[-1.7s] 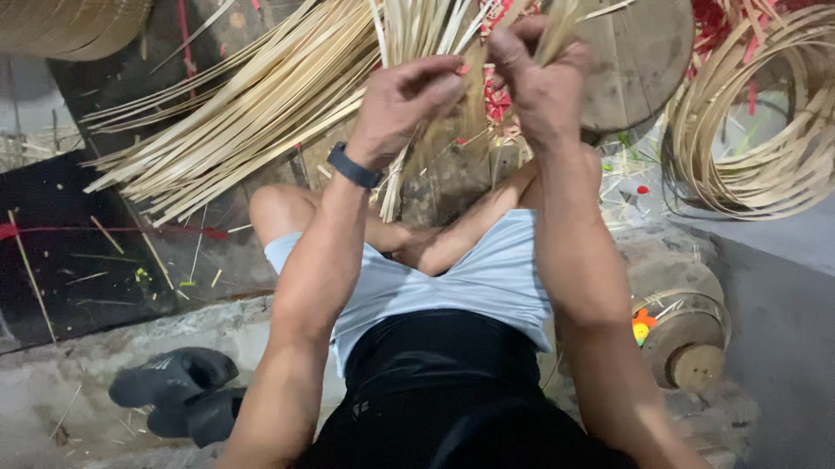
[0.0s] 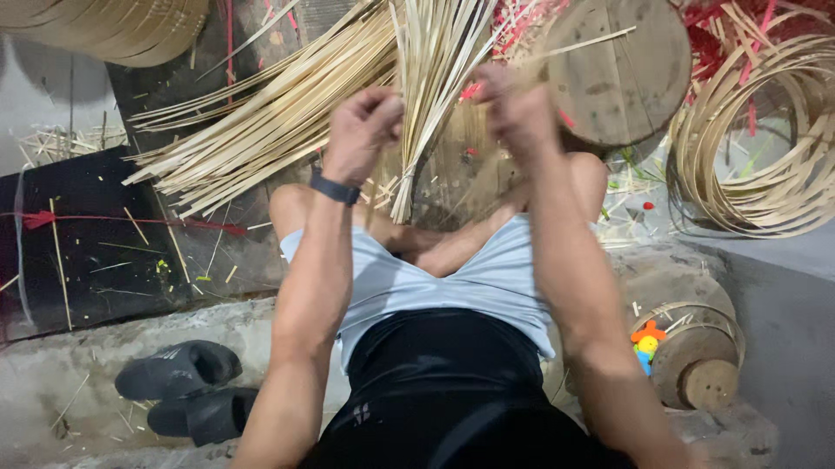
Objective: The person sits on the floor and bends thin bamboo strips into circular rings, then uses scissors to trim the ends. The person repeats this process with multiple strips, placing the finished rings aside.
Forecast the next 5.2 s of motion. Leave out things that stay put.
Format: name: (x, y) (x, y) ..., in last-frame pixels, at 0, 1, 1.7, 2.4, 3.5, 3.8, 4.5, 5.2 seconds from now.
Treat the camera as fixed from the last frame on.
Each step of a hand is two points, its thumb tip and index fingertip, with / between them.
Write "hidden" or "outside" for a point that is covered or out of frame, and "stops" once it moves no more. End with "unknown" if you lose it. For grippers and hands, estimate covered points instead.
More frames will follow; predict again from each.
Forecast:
tied bundle of pale bamboo strips: (424, 78) (430, 79) (428, 90) (430, 89) (225, 99) (132, 260) (177, 295) (177, 295)
small bunch of thin bamboo strips: (511, 98) (514, 90) (510, 96) (492, 99) (599, 110) (550, 120) (527, 109) (536, 104)
left hand: (398, 104)/(399, 102) (455, 95)/(456, 94) (459, 125)/(460, 127) (450, 143)/(450, 149) (275, 139)/(249, 95) (168, 258)/(184, 263) (274, 206)/(217, 185) (295, 269)/(139, 201)
right hand: (523, 73)/(500, 76) (473, 83)/(473, 94) (487, 98)/(485, 95) (478, 84)/(466, 101) (626, 80)/(609, 80) (559, 78)/(551, 81) (521, 106)/(534, 107) (562, 163)/(555, 149)

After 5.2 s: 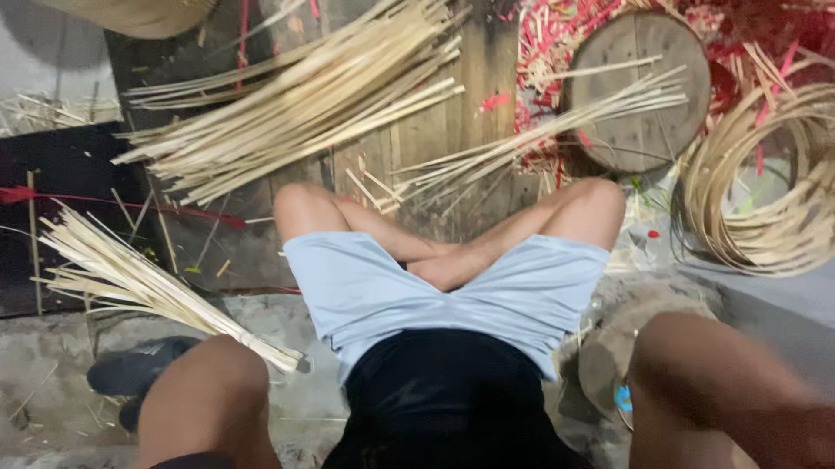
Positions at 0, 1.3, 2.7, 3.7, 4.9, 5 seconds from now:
wide flat bamboo strip: hidden hidden (363, 143) (382, 187) (300, 273) (297, 275)
thin bamboo binding strip: hidden hidden (455, 166) (600, 91) (304, 197) (298, 196)
left hand: (346, 320)/(226, 255) (296, 197)/(284, 183) (323, 167)/(324, 166) (227, 280)/(228, 277) (253, 238)/(246, 255) (237, 238)/(241, 248)
right hand: (578, 223)/(573, 210) (426, 204)/(421, 198) (468, 179)/(472, 179) (565, 78)/(570, 73) (294, 198)/(298, 184) (304, 208)/(295, 191)

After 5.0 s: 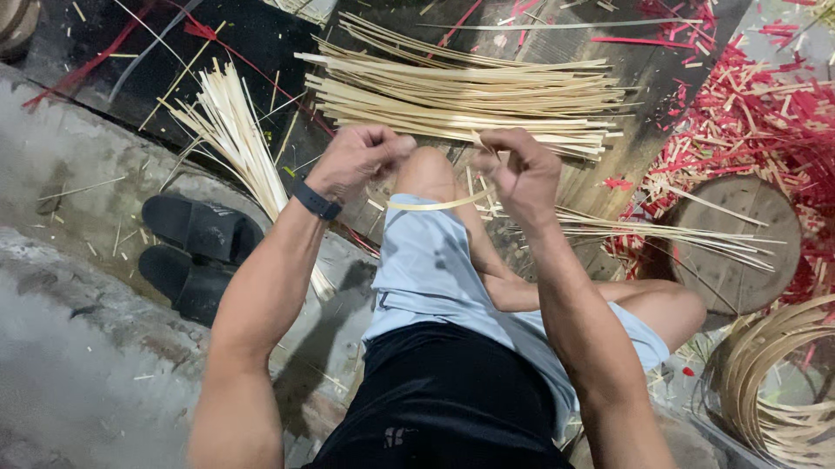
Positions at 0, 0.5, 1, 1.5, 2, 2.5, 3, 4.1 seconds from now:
wide flat bamboo strip: (431, 206) (423, 216) (422, 218) (421, 219) (497, 162) (545, 156) (581, 221) (633, 281)
thin bamboo binding strip: (480, 143) (555, 153) (524, 176) (546, 177) (541, 190) (538, 201) (534, 212) (574, 243)
left hand: (407, 147)/(400, 157) (432, 173)/(427, 187) (440, 176)/(433, 192) (439, 199)/(431, 209) (461, 174)/(476, 181) (500, 186)/(511, 191) (531, 232)/(536, 241) (573, 274)/(580, 277)
right hand: (476, 156)/(483, 138) (463, 198)/(430, 183) (458, 200)/(434, 186) (447, 205)/(447, 194) (545, 187)/(541, 172) (543, 212)/(544, 212) (543, 192)/(543, 193) (592, 185)/(571, 190)

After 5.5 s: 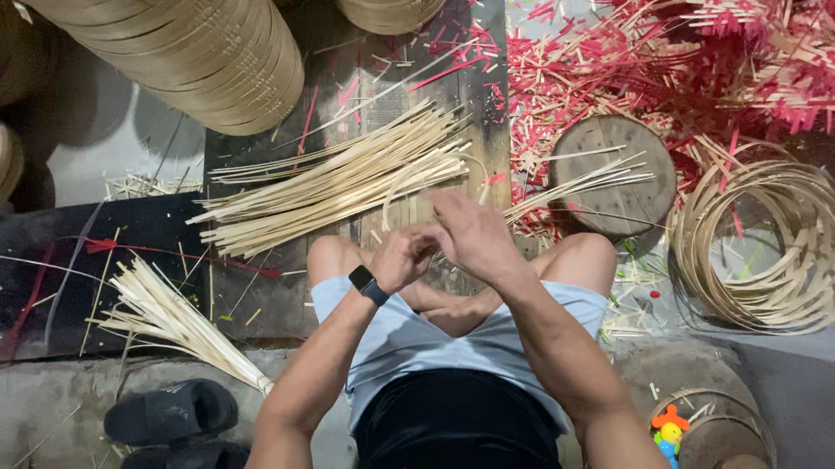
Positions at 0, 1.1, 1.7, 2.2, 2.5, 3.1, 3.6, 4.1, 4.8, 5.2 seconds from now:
wide flat bamboo strip: (434, 195) (438, 186) (486, 178) (405, 246) (394, 238) (432, 261) (456, 262) (378, 238) (382, 263) (400, 277)
thin bamboo binding strip: hidden hidden (563, 154) (476, 128) (487, 229) (439, 309) (442, 292) (356, 229) (369, 303) (401, 301)
left hand: (430, 250)/(444, 238) (432, 234)/(442, 220) (425, 213)/(427, 211) (429, 223)/(435, 219) (436, 223)/(442, 223) (438, 216)/(447, 226) (427, 217)/(428, 223) (353, 248)/(349, 238) (350, 261)/(350, 248) (362, 244)/(363, 234)
right hand: (434, 228)/(436, 192) (449, 237)/(449, 226) (439, 209)/(435, 213) (450, 225)/(445, 222) (515, 226)/(506, 230) (453, 220)/(454, 215) (466, 217)/(468, 205) (366, 247)/(368, 261) (361, 344)/(385, 354) (431, 329)/(436, 334)

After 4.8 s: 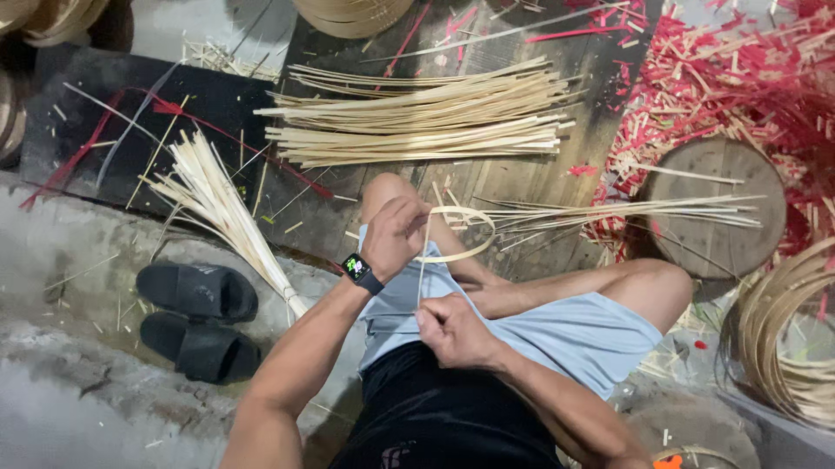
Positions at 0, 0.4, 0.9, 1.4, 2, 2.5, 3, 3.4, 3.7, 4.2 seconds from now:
wide flat bamboo strip: (454, 234) (466, 252) (475, 177) (487, 173) (489, 161) (478, 173) (563, 143) (550, 170) (540, 178) (438, 170)
thin bamboo binding strip: (424, 267) (456, 273) (510, 248) (514, 215) hidden hidden (595, 126) (576, 159) (568, 161) (599, 139)
gray-handled metal scissors: hidden hidden hidden hidden hidden hidden (664, 339) (561, 251) (552, 249) (527, 229)
left hand: (421, 223)/(426, 210) (436, 208)/(441, 197) (442, 147)/(437, 159) (457, 142)/(454, 156) (458, 146)/(465, 155) (449, 160)/(452, 160) (530, 157)/(533, 152) (523, 179)/(529, 172) (514, 182)/(518, 175) (428, 152)/(430, 152)
right hand: (417, 313)/(437, 329) (487, 316)/(490, 321) (658, 317)/(652, 316) (618, 268)/(627, 267) (617, 266)/(628, 273) (625, 301)/(635, 301) (641, 324)/(652, 317) (553, 273)/(574, 269) (546, 274)/(574, 276) (528, 255)/(549, 248)

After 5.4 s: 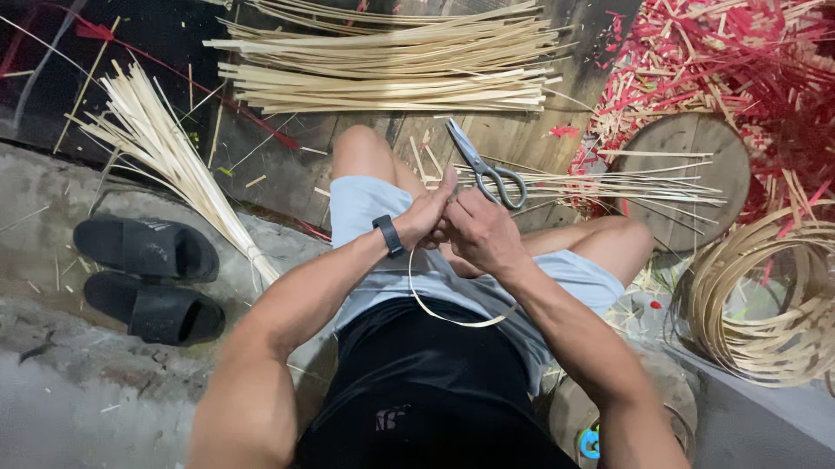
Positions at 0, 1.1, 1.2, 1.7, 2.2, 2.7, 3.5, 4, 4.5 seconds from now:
wide flat bamboo strip: (463, 274) (483, 224) (484, 202) (485, 190) hidden hidden hidden hidden hidden
wide flat bamboo strip: hidden hidden hidden hidden hidden (451, 106) (464, 161) (413, 174) (400, 188)
thin bamboo binding strip: hidden hidden hidden hidden hidden (543, 199) (666, 165) (499, 148) (399, 109)
left hand: (448, 169)/(437, 216) (468, 156)/(451, 174) (459, 142)/(444, 163) (436, 130)/(441, 148) (430, 128)/(429, 118) (422, 112)/(421, 109) (391, 167)/(394, 165) (232, 112)/(232, 101) (377, 157)/(364, 171)
right hand: (450, 226)/(451, 217) (532, 160)/(538, 197) (543, 154)/(545, 191) (545, 170)/(536, 172) (605, 129)/(590, 127) (558, 206)/(545, 207) (626, 141)/(635, 133) (616, 122)/(593, 105) (441, 128)/(447, 142)

